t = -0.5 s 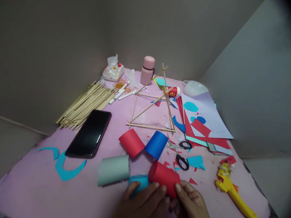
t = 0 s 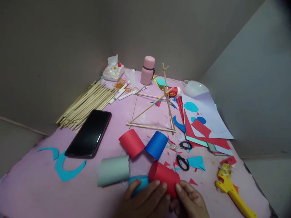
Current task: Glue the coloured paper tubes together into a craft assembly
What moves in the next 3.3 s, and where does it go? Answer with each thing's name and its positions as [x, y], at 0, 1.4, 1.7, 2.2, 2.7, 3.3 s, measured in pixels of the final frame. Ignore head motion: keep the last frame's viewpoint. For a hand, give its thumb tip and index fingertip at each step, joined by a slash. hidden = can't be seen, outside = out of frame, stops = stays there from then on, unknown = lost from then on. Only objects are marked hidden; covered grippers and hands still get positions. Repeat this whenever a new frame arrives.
left hand: [158, 212]/[166, 200] [159, 209]/[165, 193] [160, 212]/[166, 193] [159, 213]/[168, 194] [142, 180]/[144, 160] [137, 149]/[139, 125]
right hand: [173, 184]/[171, 187] [172, 184]/[167, 188] [174, 185]/[169, 188] [178, 188]/[169, 186] [181, 185]/[171, 186] [181, 183]/[171, 185]

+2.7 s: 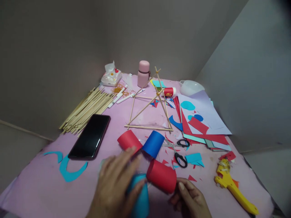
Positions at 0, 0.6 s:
red paper tube: [129, 142] [135, 143]
left hand: [138, 177]/[140, 158] [135, 148]/[136, 126]

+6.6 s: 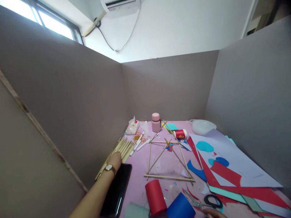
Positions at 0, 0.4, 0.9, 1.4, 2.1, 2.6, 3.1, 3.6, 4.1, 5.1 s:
clear round plastic lid: [170, 168] [170, 168] hidden hidden hidden hidden [167, 164] [166, 185] outside outside
long wooden stick: hidden [117, 143] [220, 185] [233, 174] [227, 171] [225, 170] [227, 170] [251, 173] [267, 203] [249, 212]
left hand: [124, 159]/[122, 156] [120, 146]/[119, 146] [155, 154]/[157, 157] [161, 153]/[160, 150] [161, 151]/[159, 149] [162, 151]/[160, 148] [164, 149]/[162, 147] [146, 129]/[146, 132] [153, 200]/[149, 194] [150, 197]/[149, 187]

